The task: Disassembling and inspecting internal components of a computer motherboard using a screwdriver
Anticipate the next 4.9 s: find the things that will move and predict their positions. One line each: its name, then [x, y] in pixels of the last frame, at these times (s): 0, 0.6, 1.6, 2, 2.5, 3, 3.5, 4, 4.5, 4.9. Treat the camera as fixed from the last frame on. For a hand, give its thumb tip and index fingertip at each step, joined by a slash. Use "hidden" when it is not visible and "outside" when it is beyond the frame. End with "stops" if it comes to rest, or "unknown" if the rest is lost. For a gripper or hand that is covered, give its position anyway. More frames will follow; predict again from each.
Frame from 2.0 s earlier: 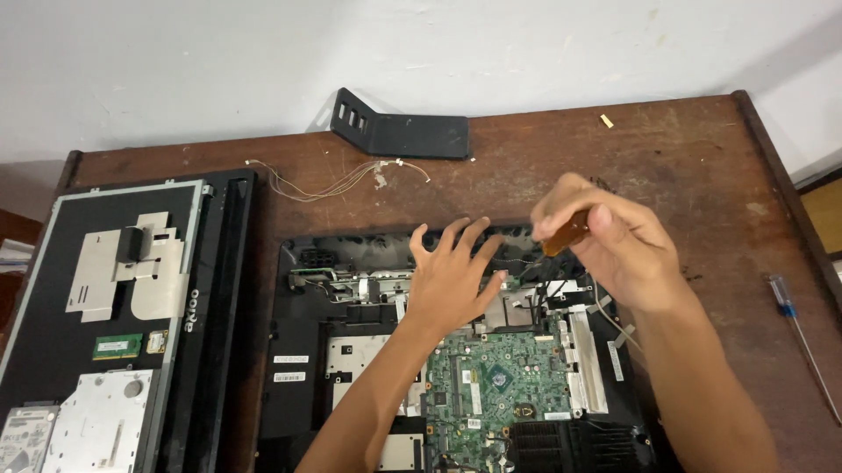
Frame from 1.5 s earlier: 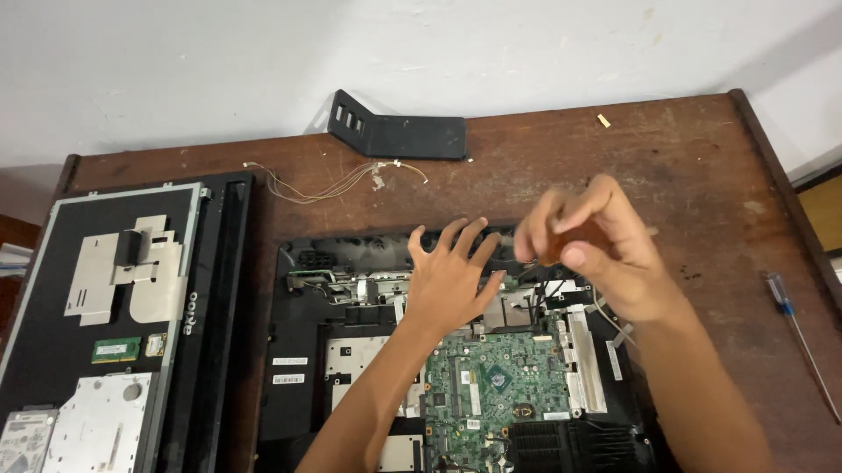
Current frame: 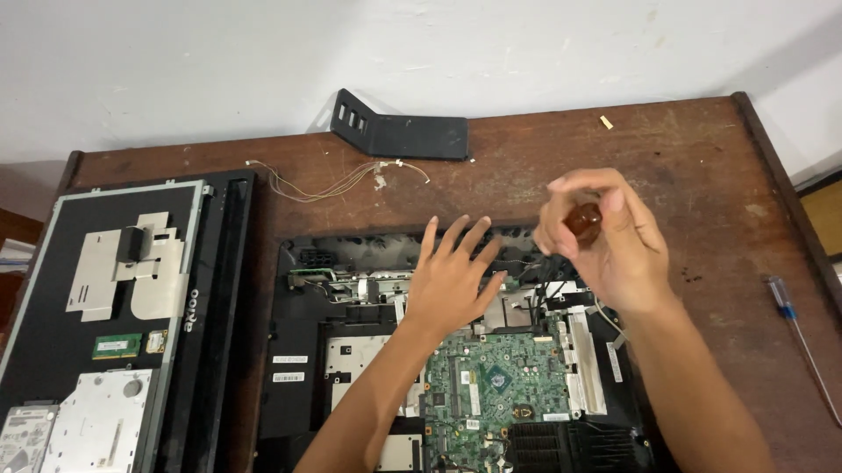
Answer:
orange-handled screwdriver: [576, 229] [549, 240] [572, 227] [588, 235] [584, 228] [568, 243] [557, 246] [585, 234] [583, 229] [557, 245]
left hand: [504, 271]/[498, 242] [506, 274]/[496, 227] [503, 268]/[496, 224] [507, 270]/[503, 228] stops
right hand: [620, 191]/[563, 190] [583, 219]/[528, 209] [595, 216]/[579, 207] [623, 206]/[585, 225] [613, 214]/[571, 213] [617, 209]/[558, 213] [584, 227]/[555, 225] [593, 233]/[589, 222] [637, 213]/[586, 198] [578, 234]/[536, 207]

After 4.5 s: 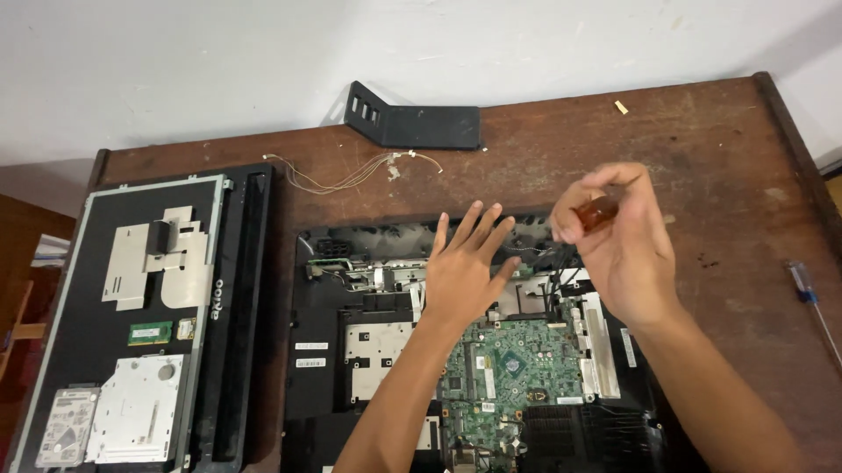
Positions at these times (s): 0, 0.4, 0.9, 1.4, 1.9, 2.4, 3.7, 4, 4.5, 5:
orange-handled screwdriver: [588, 218] [563, 234] [578, 226] [591, 223] [575, 216] [581, 214] [567, 232] [593, 214] [566, 218] [569, 222]
right hand: [641, 201]/[591, 187] [582, 223]/[542, 197] [596, 221]/[591, 210] [656, 188]/[584, 194] [612, 186]/[562, 171] [625, 179]/[582, 196] [589, 220]/[574, 212] [640, 180]/[584, 198] [604, 198]/[552, 178] [609, 194]/[564, 210]

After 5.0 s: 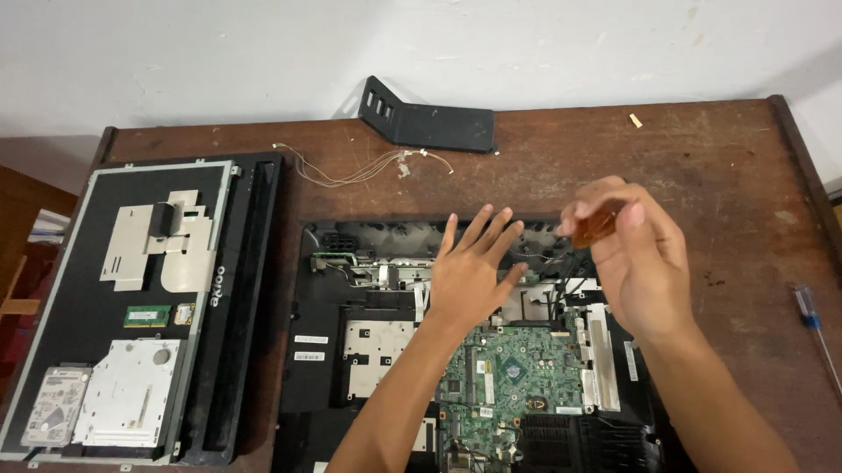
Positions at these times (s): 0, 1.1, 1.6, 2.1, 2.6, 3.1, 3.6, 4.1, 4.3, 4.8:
orange-handled screwdriver: [588, 233] [613, 233] [613, 231] [617, 230] [616, 230] [615, 229] [614, 229] [605, 226] [590, 241] [592, 231]
right hand: [631, 207]/[583, 220] [664, 204]/[600, 219] [664, 202]/[601, 220] [658, 209]/[605, 224] [654, 205]/[601, 222] [656, 205]/[604, 221] [653, 203]/[602, 221] [652, 199]/[612, 209] [600, 237]/[594, 224] [594, 234]/[605, 223]

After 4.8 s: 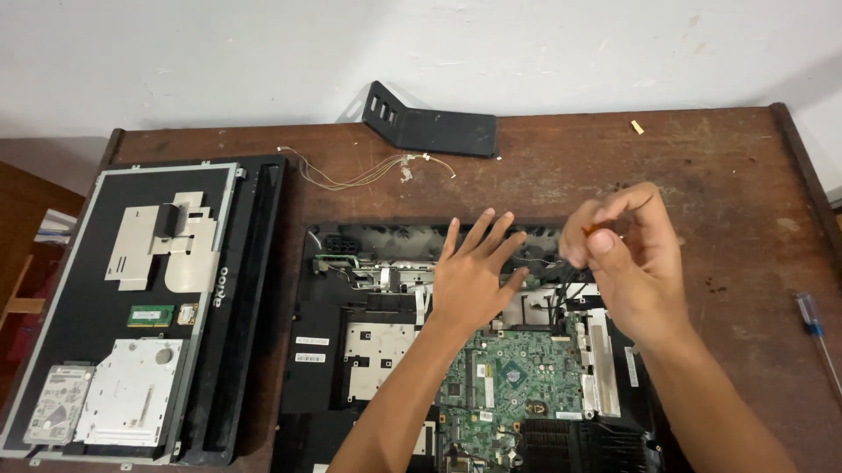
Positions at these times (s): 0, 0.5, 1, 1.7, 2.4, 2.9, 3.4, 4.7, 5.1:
orange-handled screwdriver: [591, 235] [602, 221] [609, 220] [625, 225] [671, 236] [838, 327] outside [794, 414] [796, 417]
left hand: [527, 267]/[524, 236] [528, 266]/[522, 234] [528, 265]/[524, 235] [528, 266]/[525, 235] [552, 277]/[542, 266] [532, 262]/[531, 262] [539, 265]/[554, 263] [704, 271]/[708, 278] [699, 269]/[707, 280]
right hand: [593, 238]/[603, 227] [638, 203]/[605, 204] [649, 203]/[613, 203] [683, 199]/[640, 201] [778, 215]/[718, 210] outside outside [814, 469]/outside [809, 468]/outside

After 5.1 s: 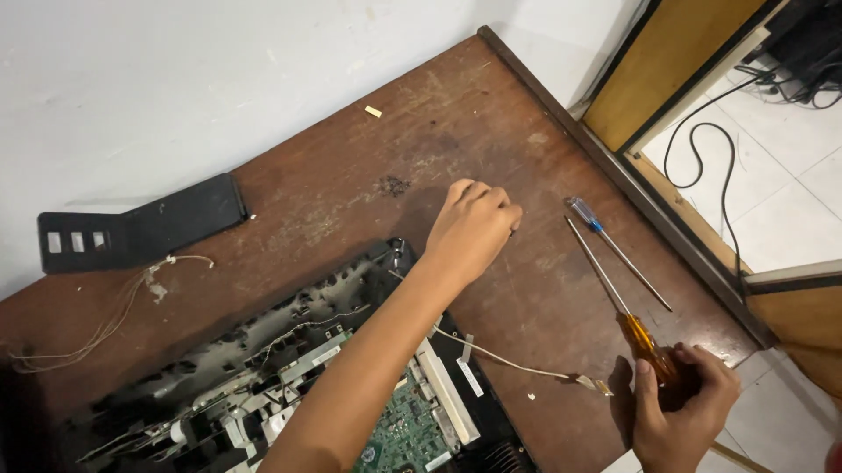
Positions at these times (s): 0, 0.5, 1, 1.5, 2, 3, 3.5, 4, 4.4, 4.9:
small narrow green circuit board: [316, 357] [316, 357] [316, 357] [288, 372] [309, 353] [294, 362] [221, 419] outside outside outside
left hand: [495, 225]/[505, 234] [483, 227]/[495, 231] [213, 422]/[204, 398] [187, 457]/[169, 415] [186, 461]/[168, 417] [180, 465]/[160, 419] [183, 472]/[157, 434] outside/[158, 425] [236, 424]/[187, 412] [238, 409]/[208, 390]
right hand: [647, 363]/[688, 350] [647, 362]/[685, 349] [659, 353]/[680, 335] [311, 381]/[293, 366] [325, 356]/[311, 345] [308, 363]/[291, 356] [237, 437]/[215, 412] outside outside outside

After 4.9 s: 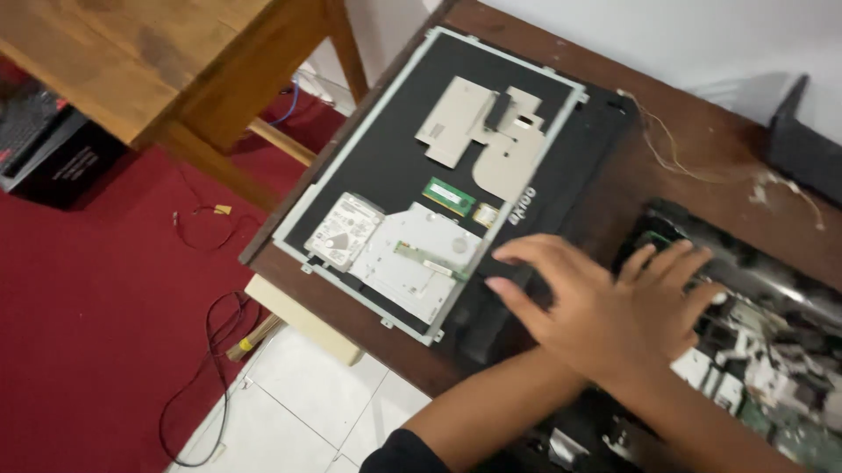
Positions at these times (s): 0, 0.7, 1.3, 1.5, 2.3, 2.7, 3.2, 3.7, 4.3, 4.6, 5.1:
thin gray wire: [829, 333] [829, 333] [829, 333] [829, 333] outside outside outside outside outside outside outside
left hand: [699, 316]/[720, 288] [667, 315]/[709, 287] [662, 309]/[705, 282] [659, 310]/[699, 280] [652, 310]/[702, 284] [655, 312]/[709, 285] [658, 310]/[708, 283] [654, 311]/[705, 281] [653, 309]/[706, 275] [652, 302]/[706, 251] [649, 307]/[694, 242]
right hand: [498, 277]/[499, 256] outside outside outside outside outside outside outside outside outside [740, 301]/[742, 279]

